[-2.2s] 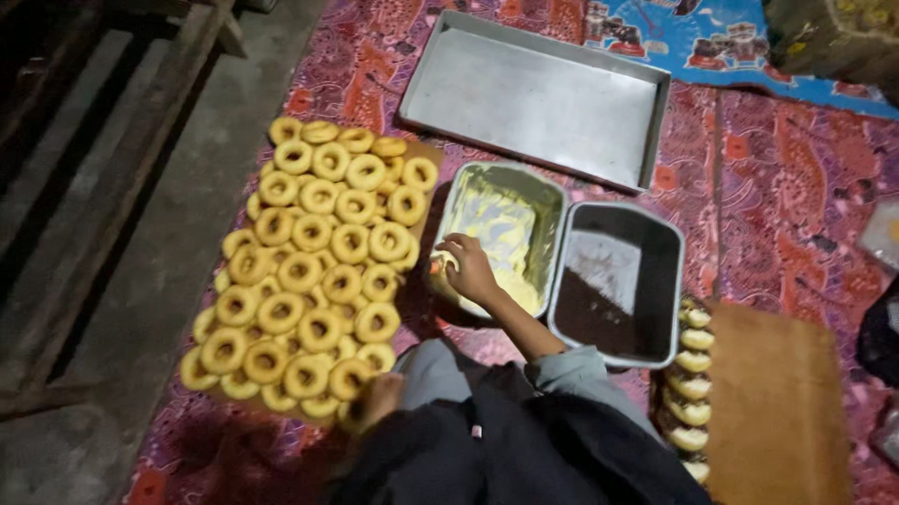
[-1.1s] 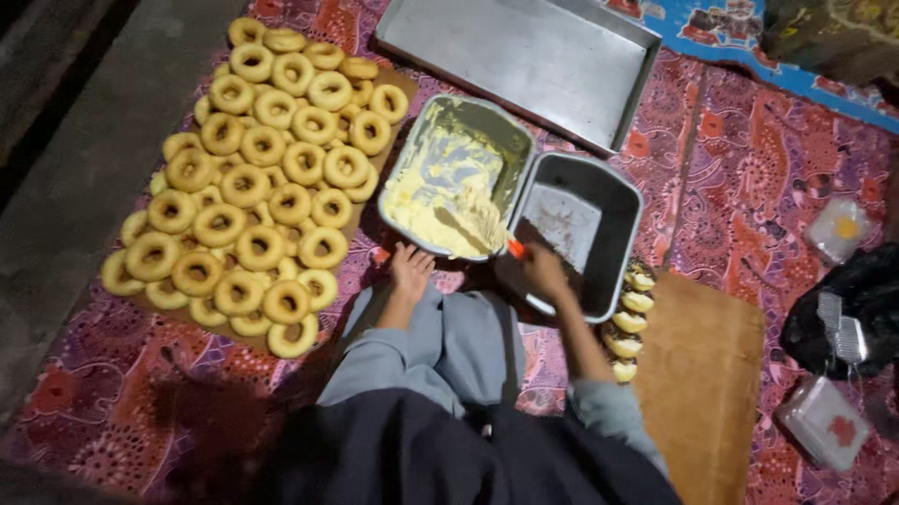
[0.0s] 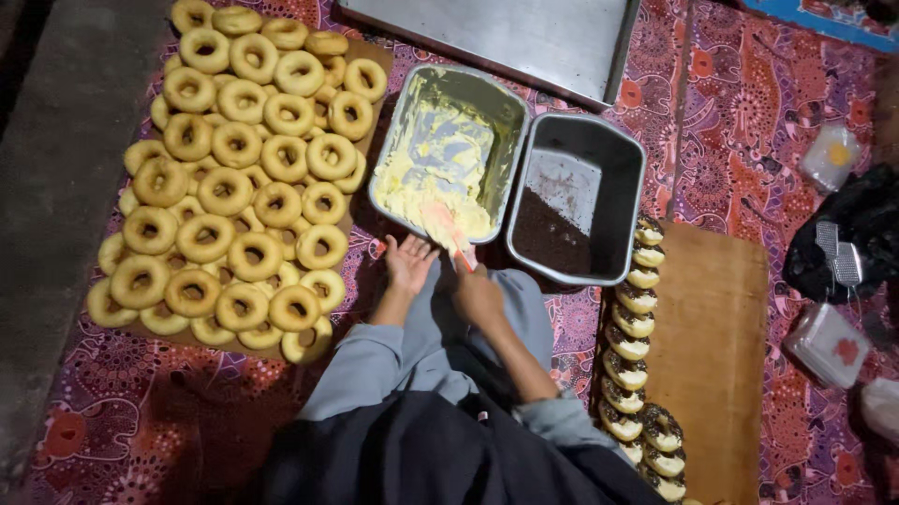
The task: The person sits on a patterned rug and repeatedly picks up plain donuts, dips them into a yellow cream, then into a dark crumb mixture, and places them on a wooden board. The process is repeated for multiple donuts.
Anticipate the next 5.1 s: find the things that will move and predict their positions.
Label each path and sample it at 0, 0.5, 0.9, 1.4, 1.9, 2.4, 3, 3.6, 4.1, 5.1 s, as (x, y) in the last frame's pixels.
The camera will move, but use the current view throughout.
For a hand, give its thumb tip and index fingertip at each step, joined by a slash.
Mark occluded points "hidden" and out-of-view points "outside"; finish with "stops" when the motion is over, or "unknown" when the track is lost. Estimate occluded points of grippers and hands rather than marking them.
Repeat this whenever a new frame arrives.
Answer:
orange-handled spatula: (452, 241) (492, 205) (480, 194) (476, 227) (478, 239) (426, 216) (395, 194) stops
gray tub of dark crumbs: (577, 198) (577, 198) (577, 198) (577, 198) (577, 198) (577, 198) (577, 198) (585, 166) (583, 190) (577, 208)
ring donut: (294, 309) (294, 309) (294, 309) (294, 309) (294, 309) (294, 309) (294, 309) (294, 309) (294, 309) (259, 276)
left hand: (386, 231)/(420, 224) (418, 229)/(432, 235) (422, 232)/(435, 238) (406, 232)/(436, 229) (399, 235)/(434, 234) (402, 238)/(429, 236) (407, 263)/(422, 257) (405, 253)/(420, 253) (401, 262)/(415, 262) (273, 273)/(230, 288)
right hand: (464, 281)/(460, 250) (513, 197)/(520, 195) (501, 198)/(501, 192) (512, 260)/(500, 237) (488, 277)/(483, 249) (438, 243)/(436, 229) (448, 202)/(448, 193) (551, 234)/(549, 233) (550, 250)/(546, 246) (482, 291)/(478, 279)

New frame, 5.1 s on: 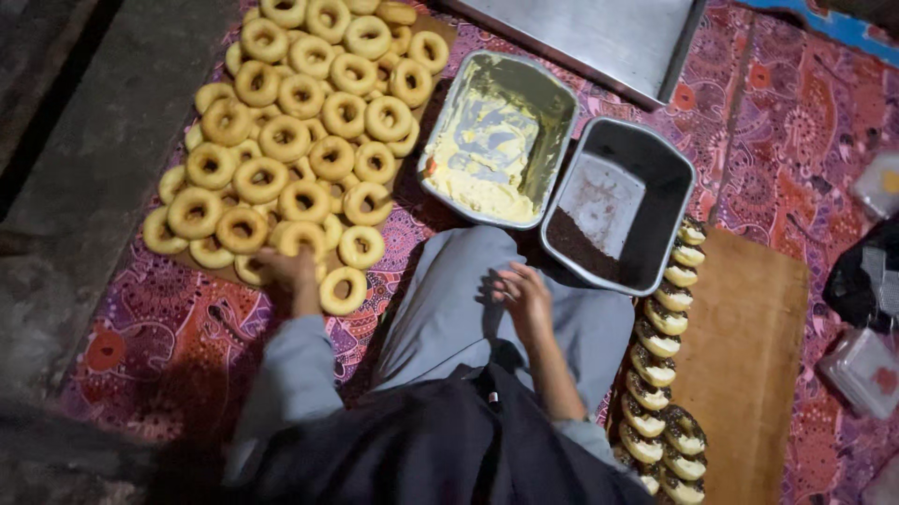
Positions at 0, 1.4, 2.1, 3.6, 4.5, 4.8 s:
ring donut: (301, 241) (478, 182) (631, 218) (573, 236) (729, 419) (713, 412)
ring donut: hidden (439, 216) (589, 215) (525, 267) (542, 281) (555, 294)
left hand: (312, 241)/(272, 250) (409, 219)/(429, 212) (543, 221)/(561, 212) (486, 254)/(509, 257) (496, 254)/(516, 259) (507, 261)/(529, 270)
right hand: (517, 276)/(513, 265) (467, 200)/(469, 180) (614, 245)/(624, 219) (581, 233)/(585, 221) (753, 438)/(769, 436) (738, 434)/(748, 432)

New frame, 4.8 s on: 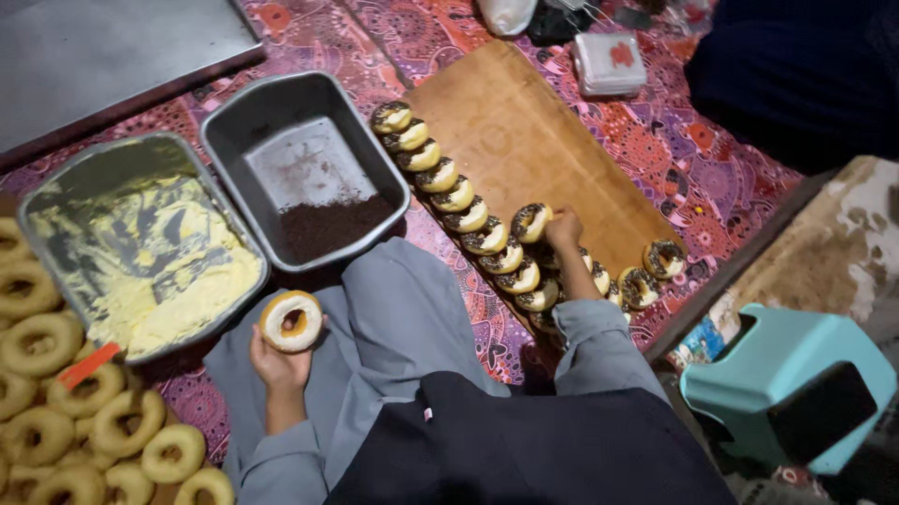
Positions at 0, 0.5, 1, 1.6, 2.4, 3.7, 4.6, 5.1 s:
ring donut: (291, 321) (366, 322) (319, 218) (375, 214) (514, 212) (500, 222) stops
ring donut: (205, 492) (205, 492) (205, 492) (205, 492) (204, 498) (185, 399) (126, 339) (253, 331)
ring donut: (173, 453) (173, 453) (173, 453) (173, 453) (173, 453) (187, 426) (185, 371) (244, 343)
left hand: (253, 326)/(282, 308) (325, 309)/(335, 299) (263, 314)/(288, 302) (253, 322)/(276, 310) (182, 490)/outside (157, 426)/(165, 401) (151, 394)/(164, 366) (227, 349)/(231, 317)
right hand: (552, 221)/(557, 211) (406, 295)/(381, 284) (320, 220)/(322, 205) (399, 209)/(382, 200) (531, 206)/(534, 201) (204, 420)/(179, 397) (164, 346)/(139, 335) (279, 351)/(266, 321)

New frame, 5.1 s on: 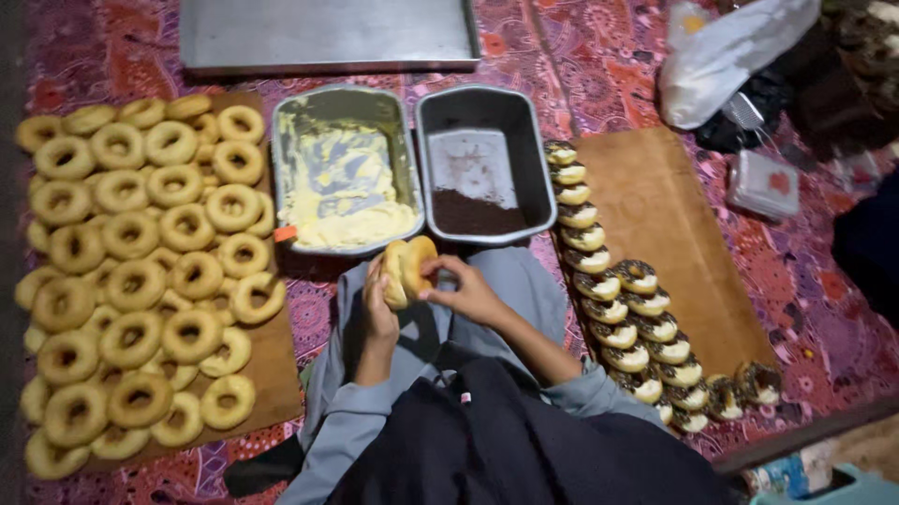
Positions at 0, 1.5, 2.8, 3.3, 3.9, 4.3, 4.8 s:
ring donut: (420, 265) (463, 211) (624, 248) (621, 249) (621, 249) (621, 249) hidden
ring donut: (395, 275) (412, 302) (416, 297) (473, 197) (494, 217) (638, 227) (613, 229)
left hand: (380, 273)/(389, 251) (381, 300)/(400, 291) (391, 291)/(410, 284) (381, 266)/(402, 261) (380, 265)/(402, 259) (383, 261)/(405, 255) (258, 330)/(270, 326)
right hand: (425, 292)/(426, 264) (465, 208)/(465, 197) (615, 263)/(615, 256) (479, 205)/(475, 205) (515, 214)/(504, 205) (654, 235)/(664, 229) (632, 236)/(636, 236)

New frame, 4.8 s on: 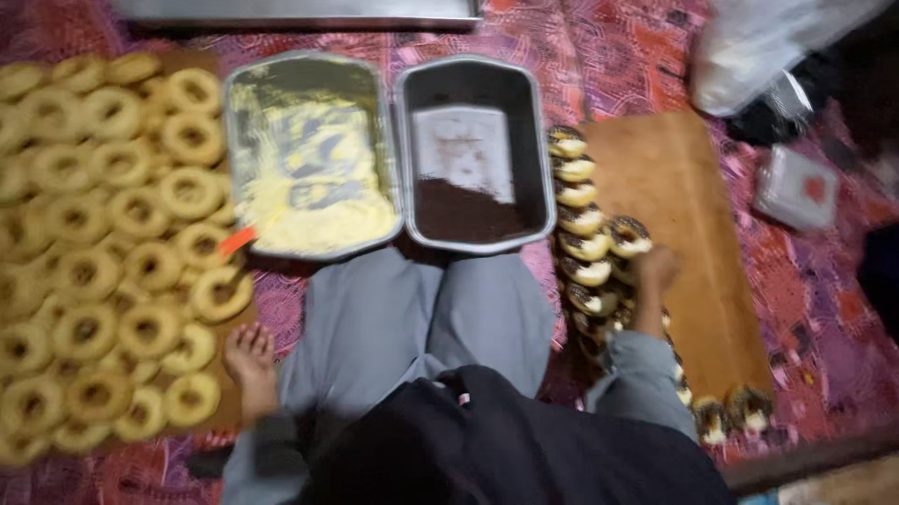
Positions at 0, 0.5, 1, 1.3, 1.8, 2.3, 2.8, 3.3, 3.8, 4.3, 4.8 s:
ring donut: (221, 293) (214, 274) (229, 241) (317, 299) (298, 204) (302, 215) (286, 243) (327, 248) (459, 175) (479, 200) (642, 211)
ring donut: (205, 247) (205, 247) (256, 285) (289, 309) (271, 290) (282, 280) (290, 282) (319, 270) (361, 270) (380, 282) (381, 278)
left hand: (228, 321)/(242, 315) (210, 271)/(185, 286) (233, 244)/(192, 247) (297, 313)/(273, 297) (244, 296)/(260, 275) (255, 284)/(269, 263) (271, 285)/(288, 258) (304, 266)/(325, 246) (338, 268)/(361, 254) (355, 281)/(375, 270) (345, 281)/(368, 275)
right hand: (647, 247)/(651, 247) (552, 254)/(566, 239) (488, 260)/(489, 239) (351, 290)/(345, 278) (305, 229)/(296, 206) (299, 240)/(291, 222) (299, 270)/(286, 246) (339, 272)/(333, 242) (449, 200)/(448, 173) (500, 200)/(492, 184) (659, 213)/(667, 205)

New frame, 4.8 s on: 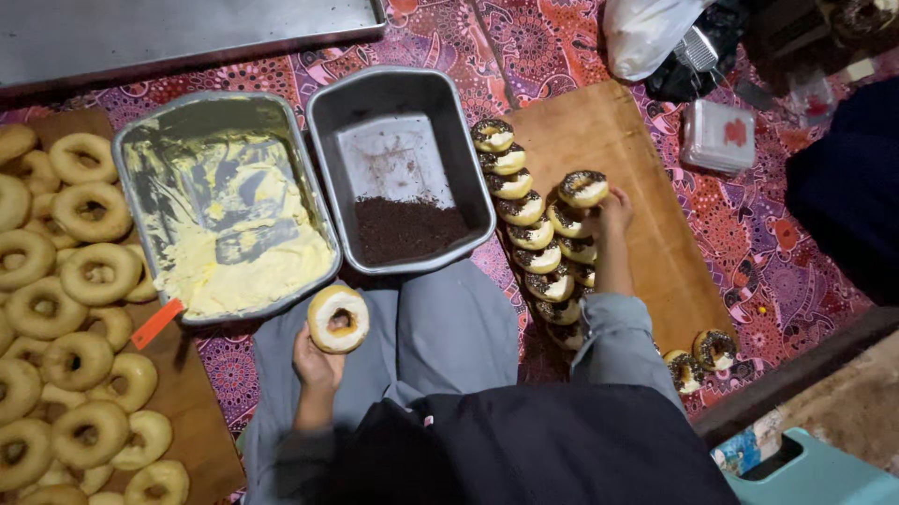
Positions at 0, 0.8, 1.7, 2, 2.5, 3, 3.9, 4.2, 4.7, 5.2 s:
ring donut: (583, 188) (551, 195) stops
ring donut: (339, 318) (380, 283) (513, 201) (549, 160) (538, 173) (516, 189) stops
ring donut: (156, 485) (156, 485) (156, 485) (156, 485) (156, 485) (133, 488) (245, 402) (251, 398) (221, 384) hidden
ring donut: (88, 433) (88, 433) (88, 433) (88, 433) (88, 433) (88, 433) (305, 377) (317, 383) (227, 394) (226, 345)
left hand: (303, 326)/(327, 314) (341, 298)/(361, 297) (312, 307)/(331, 296) (311, 307)/(332, 297) (197, 433)/(205, 413) (129, 480)/outside (241, 387)/(247, 381) (230, 398)/(247, 387) (209, 386)/(237, 352) (221, 350)/(239, 324)
right hand: (599, 186)/(605, 177) (409, 260)/(393, 253) (540, 198)/(527, 190) (569, 165)/(575, 154) (551, 183)/(560, 172) (398, 276)/(391, 260) (300, 335)/(306, 326) (291, 344)/(301, 355) (264, 407)/(228, 392) (251, 340)/(224, 328)

